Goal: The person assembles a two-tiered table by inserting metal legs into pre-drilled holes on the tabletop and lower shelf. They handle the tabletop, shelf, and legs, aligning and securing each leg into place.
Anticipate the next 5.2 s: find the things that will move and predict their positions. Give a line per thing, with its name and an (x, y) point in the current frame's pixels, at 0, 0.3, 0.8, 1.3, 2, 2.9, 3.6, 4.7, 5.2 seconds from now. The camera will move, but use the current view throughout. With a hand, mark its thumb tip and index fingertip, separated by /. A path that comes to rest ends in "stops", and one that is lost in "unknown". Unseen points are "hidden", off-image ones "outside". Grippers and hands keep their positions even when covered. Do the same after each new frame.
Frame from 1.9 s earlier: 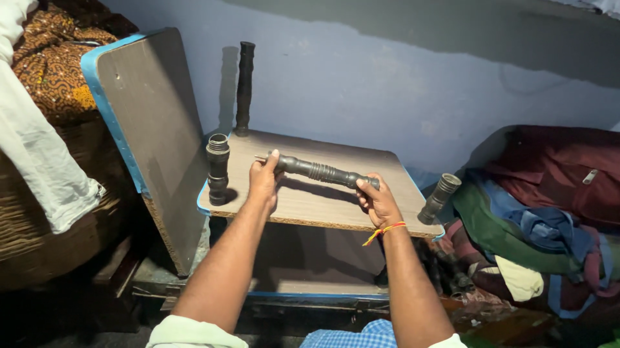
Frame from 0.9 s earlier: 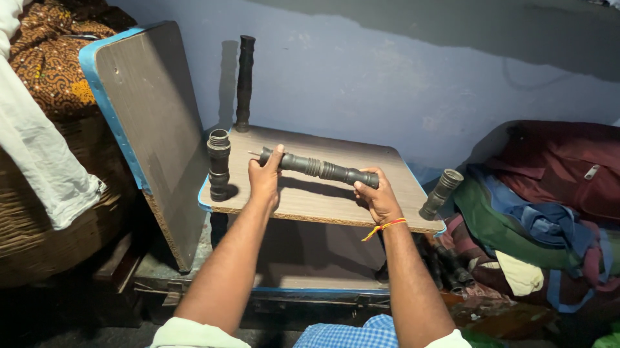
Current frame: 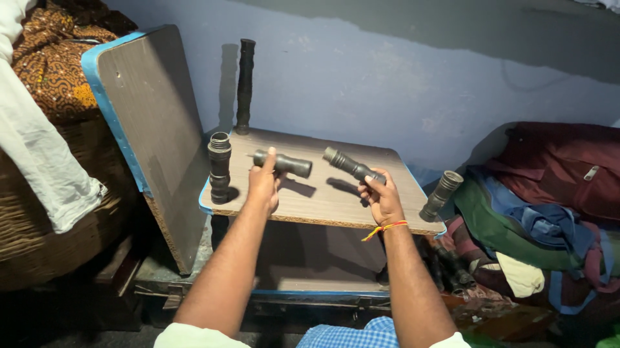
black leg segment with metal bolt: (283, 163) (300, 173) (305, 179) (315, 176) (509, 244) hidden hidden hidden hidden
black threaded leg segment: (354, 167) (354, 162) (318, 162) (332, 162) (536, 250) hidden hidden hidden hidden
left hand: (269, 150)/(275, 156) (295, 160)/(292, 160) (304, 165)/(298, 159) (307, 161)/(302, 156) (335, 202)/(319, 181) (329, 197)/(315, 179) (331, 198)/(315, 181) (336, 198)/(318, 186) (332, 199)/(315, 186)
right hand: (368, 179)/(371, 171) (365, 180)/(368, 173) (321, 186)/(324, 166) (328, 190)/(335, 168) (506, 264)/(522, 259) (432, 241)/(434, 242) (438, 242)/(436, 247) (459, 235)/(470, 237) (368, 191)/(377, 183)

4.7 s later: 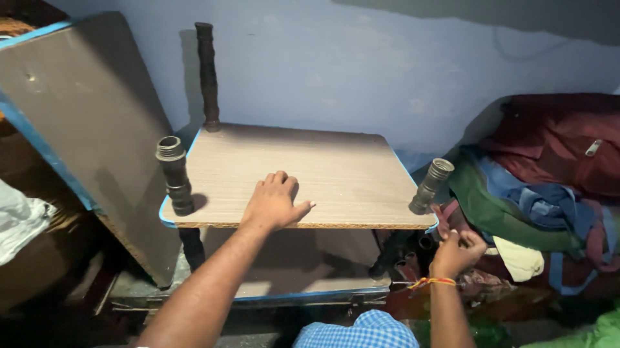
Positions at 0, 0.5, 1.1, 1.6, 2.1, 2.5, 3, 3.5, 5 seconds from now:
left hand: (311, 204)/(293, 190) (308, 204)/(289, 190) (279, 189)/(273, 174) (199, 171)/(199, 167) (197, 163)/(190, 170) (196, 177)/(198, 180) (201, 172)/(196, 176) (202, 166)/(200, 170) (191, 194)/(193, 172)
right hand: (453, 231)/(464, 233) (348, 193)/(357, 184) (312, 196)/(322, 180) (310, 197)/(320, 180) (311, 197)/(320, 181) (310, 196)/(319, 180) (309, 197)/(318, 180) (308, 197)/(318, 181) (229, 275)/(235, 263)

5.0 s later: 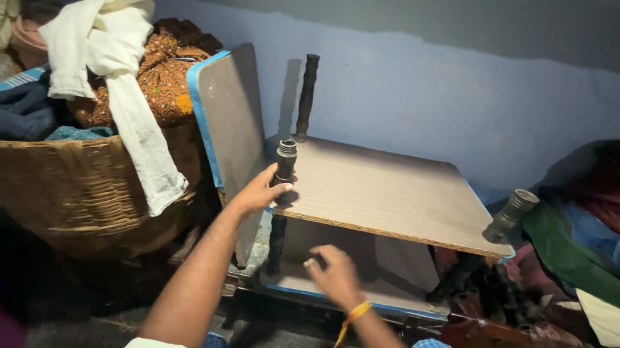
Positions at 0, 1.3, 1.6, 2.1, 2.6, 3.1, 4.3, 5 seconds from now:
left hand: (289, 188)/(292, 171) (292, 190)/(275, 174) (293, 189)/(278, 174) (299, 187)/(290, 168) (293, 185)/(278, 170) (295, 188)/(288, 168) (297, 193)/(288, 169) (300, 188)/(276, 172)
right hand: (309, 263)/(315, 253) (268, 227)/(276, 225) stops

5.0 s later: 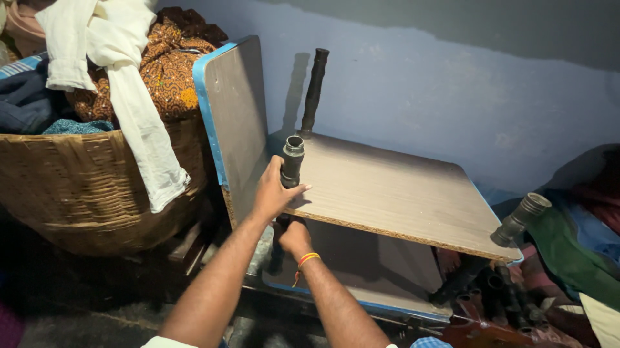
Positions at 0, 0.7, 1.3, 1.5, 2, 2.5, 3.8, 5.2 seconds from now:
black threaded leg segment: (292, 168) (290, 170) (295, 169) (292, 170) (281, 159) (286, 174) (377, 217) hidden
left hand: (308, 188)/(284, 170) (303, 192)/(287, 171) (299, 196)/(292, 168) (302, 197)/(298, 163) (297, 169)/(286, 169) (300, 182)/(286, 186) (310, 209)/(308, 189) (302, 200)/(300, 196)
right hand: (272, 224)/(282, 222) (273, 227)/(284, 230) (271, 227)/(283, 229) (271, 224)/(287, 219) (275, 224)/(289, 219) (282, 244)/(297, 233) (365, 225)/(398, 198) (538, 292)/(546, 303)

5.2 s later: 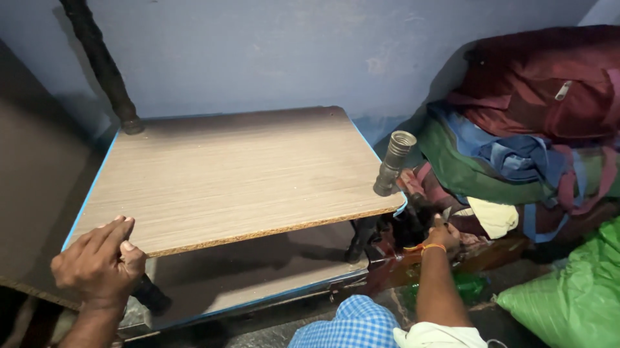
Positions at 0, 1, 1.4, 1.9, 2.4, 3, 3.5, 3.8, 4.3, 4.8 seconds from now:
left hand: (121, 238)/(126, 228) (126, 239)/(130, 230) (130, 238)/(130, 228) (146, 229)/(136, 223) (278, 190)/(253, 171) (281, 199)/(255, 176) stops
right hand: (437, 210)/(445, 217) (433, 207)/(434, 207) (444, 167)/(443, 166) (378, 135)/(384, 139) (374, 143)/(379, 147) (380, 158)/(394, 144) (384, 149)/(387, 141) (387, 149)/(394, 131) (392, 149)/(402, 137) (387, 156)/(388, 140)

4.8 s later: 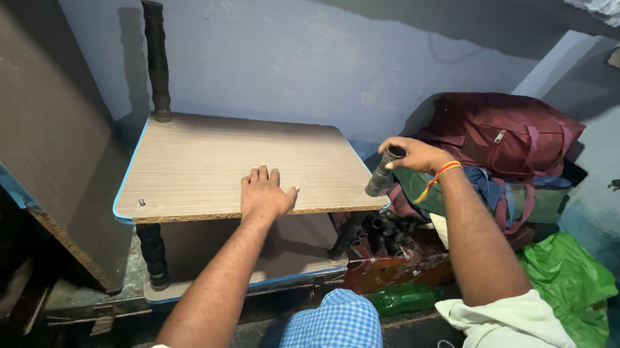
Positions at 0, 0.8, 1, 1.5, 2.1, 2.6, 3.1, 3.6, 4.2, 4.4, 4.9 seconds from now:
right hand: (381, 167)/(382, 157) (384, 164)/(385, 154) (383, 163)/(385, 150) (383, 159)/(399, 153) (383, 163)/(381, 150) (385, 161)/(384, 149) (383, 157)/(402, 143) (385, 160)/(381, 148) (377, 160)/(387, 146) stops

